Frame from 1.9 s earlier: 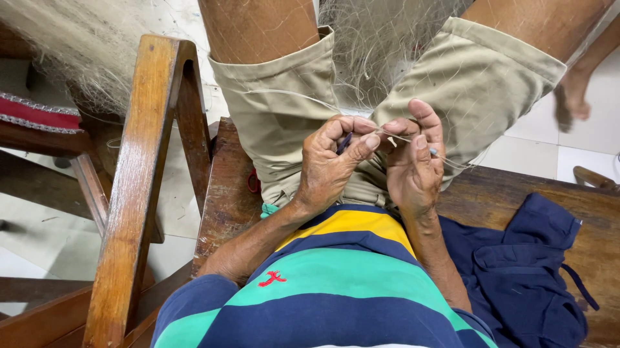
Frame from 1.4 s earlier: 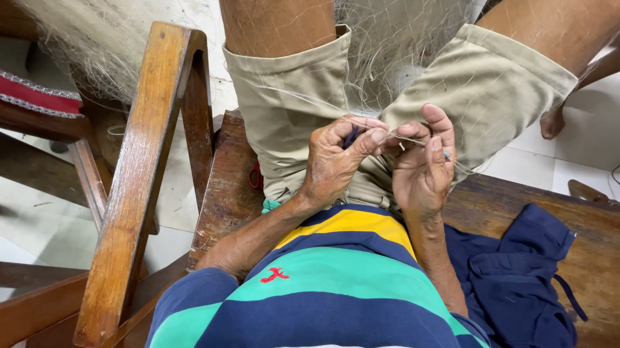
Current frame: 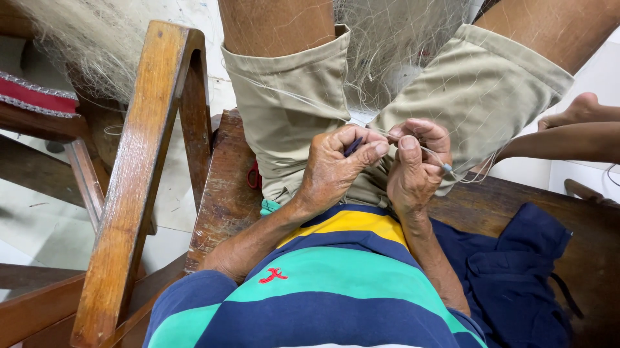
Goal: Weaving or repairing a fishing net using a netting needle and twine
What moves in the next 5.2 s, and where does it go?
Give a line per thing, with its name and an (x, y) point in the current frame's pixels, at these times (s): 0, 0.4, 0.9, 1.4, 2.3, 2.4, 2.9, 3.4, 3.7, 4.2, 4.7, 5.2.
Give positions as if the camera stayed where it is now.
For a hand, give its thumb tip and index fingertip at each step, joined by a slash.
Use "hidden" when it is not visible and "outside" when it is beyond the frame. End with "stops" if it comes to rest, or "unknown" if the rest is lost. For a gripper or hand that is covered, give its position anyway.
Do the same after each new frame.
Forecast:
dark blue netting needle: (352, 148) (354, 144) (355, 145) (347, 145) (341, 140) (340, 141) (337, 158) (323, 168) (326, 167) (347, 169) (357, 194) (375, 195)
white twine with sinker: (389, 136) (390, 140) (391, 136) (387, 137) (377, 134) (376, 133) (370, 133) (374, 127) (376, 125) (374, 123) (374, 122) (370, 135)
left hand: (385, 145)/(383, 138) (384, 142)/(383, 140) (385, 140)/(384, 138) (378, 138)/(378, 131) (373, 130)/(373, 128) (371, 130)/(371, 129) (370, 151)/(368, 157) (354, 161)/(357, 159) (338, 169)/(347, 169) (355, 175)/(366, 161) (375, 194)/(372, 203) (382, 199)/(370, 208)
right hand: (408, 136)/(415, 122) (403, 137)/(413, 123) (409, 138)/(404, 128) (411, 137)/(400, 132) (387, 133)/(384, 127) (386, 132)/(384, 130) (385, 131)/(383, 133) (391, 126)/(386, 128) (392, 122)/(387, 123) (391, 121)/(386, 120) (391, 120)/(385, 119) (384, 133)/(380, 133)

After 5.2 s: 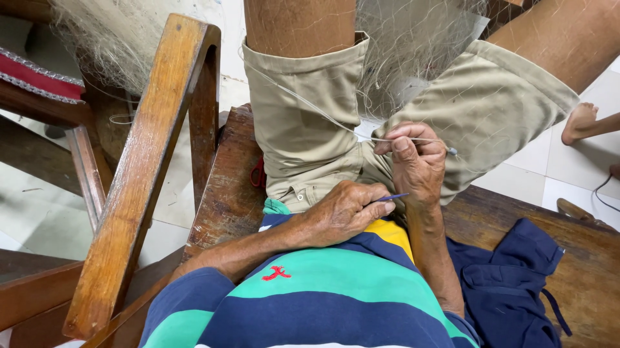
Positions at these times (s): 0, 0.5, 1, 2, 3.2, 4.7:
dark blue netting needle: (384, 199) (382, 198) (383, 204) (385, 209) (354, 193) (357, 195)
white twine with sinker: (382, 140) (377, 149) (374, 152) (375, 150) (384, 157) (384, 156)
left hand: (391, 204)/(378, 212) (390, 202)/(374, 215) (392, 207)/(374, 219) (391, 213)/(383, 220) (362, 196)/(363, 203) (363, 206)/(367, 192)
right hand: (396, 139)/(391, 139) (385, 147)/(389, 145) (376, 148)/(380, 154) (389, 147)/(387, 150) (392, 149)/(395, 158) (388, 153)/(393, 159)

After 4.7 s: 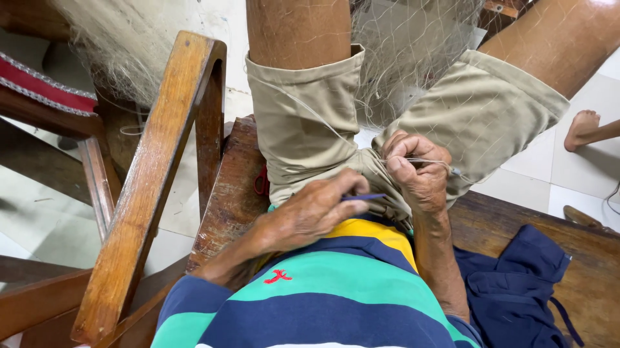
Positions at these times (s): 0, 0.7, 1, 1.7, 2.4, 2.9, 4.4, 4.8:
dark blue netting needle: (356, 197) (368, 129) (374, 140) (387, 165) (413, 220) hidden (336, 159) (370, 135)
white twine with sinker: (383, 159) (398, 166) (398, 169) (402, 165) (372, 153) (366, 153) (386, 137) (380, 147)
left hand: (362, 208)/(366, 195) (369, 123)/(373, 129) (398, 134)/(381, 138) (389, 152)/(387, 150) (429, 262)/(441, 263) (428, 298)/(458, 303) (342, 163)/(344, 160) (369, 136)/(376, 128)
right hand: (386, 156)/(391, 162) (391, 164)/(396, 172) (389, 166)/(394, 174) (386, 161)/(394, 167) (380, 153)/(380, 155) (383, 155)/(381, 159) (405, 140)/(401, 140) (394, 145)/(391, 148)

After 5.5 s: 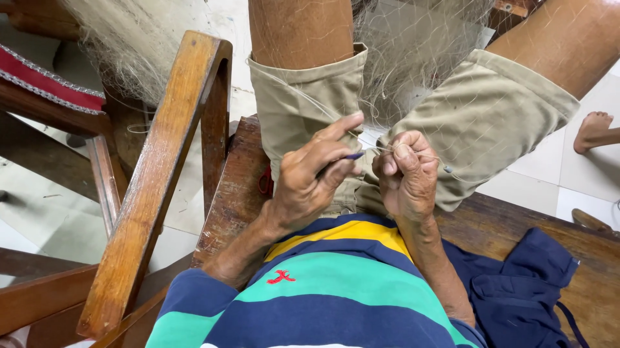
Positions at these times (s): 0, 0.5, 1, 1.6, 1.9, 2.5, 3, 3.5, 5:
dark blue netting needle: (350, 158) (357, 158) (362, 157) (369, 164) (368, 167) (380, 184) (430, 268) hidden (463, 322)
left hand: (349, 163)/(357, 153) (357, 162)/(365, 158) (357, 161)/(365, 151) (362, 164)/(367, 160) (364, 171)/(365, 160) (396, 196)/(403, 182) (427, 261)/(437, 261) (429, 289)/(445, 288) (454, 317)/(455, 325)
right hand: (399, 147)/(398, 150) (397, 147)/(394, 148) (393, 151)/(391, 152) (389, 154)/(385, 157) (382, 153)/(381, 161) (383, 158)/(379, 157) (383, 147)/(380, 153) (388, 151)/(384, 152) (390, 152)/(387, 157)

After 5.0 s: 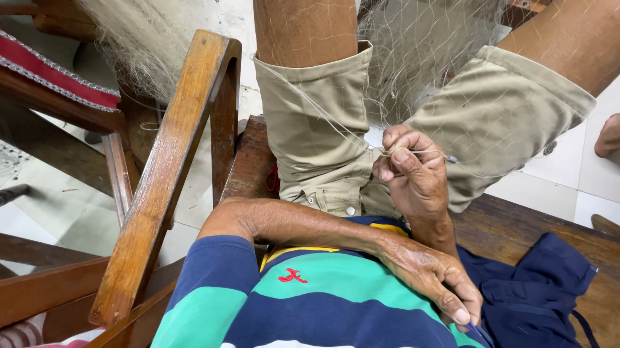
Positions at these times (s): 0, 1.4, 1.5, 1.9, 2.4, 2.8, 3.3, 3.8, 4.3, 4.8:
dark blue netting needle: (471, 329) (478, 340) (481, 343) (437, 274) (361, 141) (356, 140) (356, 137) (343, 134) (336, 133) (337, 133)
left hand: (462, 323)/(463, 331) (473, 336)/(472, 342) (472, 337)/(473, 345) (430, 275)/(443, 283) (389, 141)/(386, 131) (381, 131)/(387, 139) (378, 131)/(385, 140) (365, 123)/(375, 124) (354, 123)/(361, 125) (357, 123)/(361, 130)
right hand: (398, 153)/(395, 158) (400, 161)/(392, 144) (397, 167)/(387, 153) (397, 168)/(385, 172) (391, 166)/(381, 170) (405, 163)/(390, 163) (409, 163)/(393, 161) (395, 163)/(381, 163) (389, 161)/(375, 162) (394, 162)/(378, 162)

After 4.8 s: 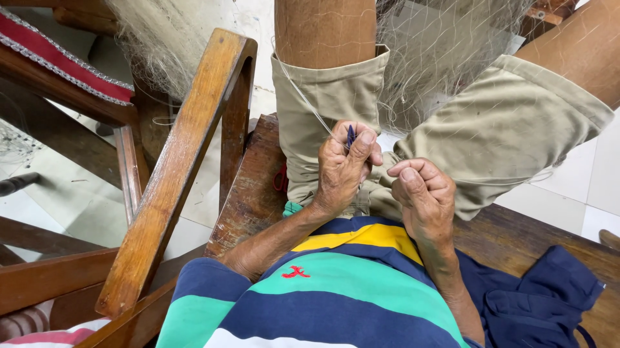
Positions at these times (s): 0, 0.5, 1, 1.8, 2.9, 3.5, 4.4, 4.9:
dark blue netting needle: (350, 138) (354, 143) (358, 149) (354, 151) (366, 171) (364, 167) (366, 157) (347, 147)
white twine with sinker: (390, 158) (393, 161) (397, 163) (394, 164) (398, 175) (397, 173) (400, 166) (386, 163)
left hand: (370, 130)/(374, 137) (378, 134)/(379, 142) (385, 144)/(382, 146) (382, 151)/(382, 146) (397, 186)/(391, 185) (397, 170)/(392, 178) (387, 162)/(389, 164) (363, 145)/(369, 152)
right hand: (405, 170)/(389, 169) (403, 182)/(392, 180) (410, 189)/(402, 189) (405, 191)/(396, 195) (396, 190)/(390, 196) (405, 193)/(391, 188) (400, 187)/(386, 186) (401, 194)/(387, 190)

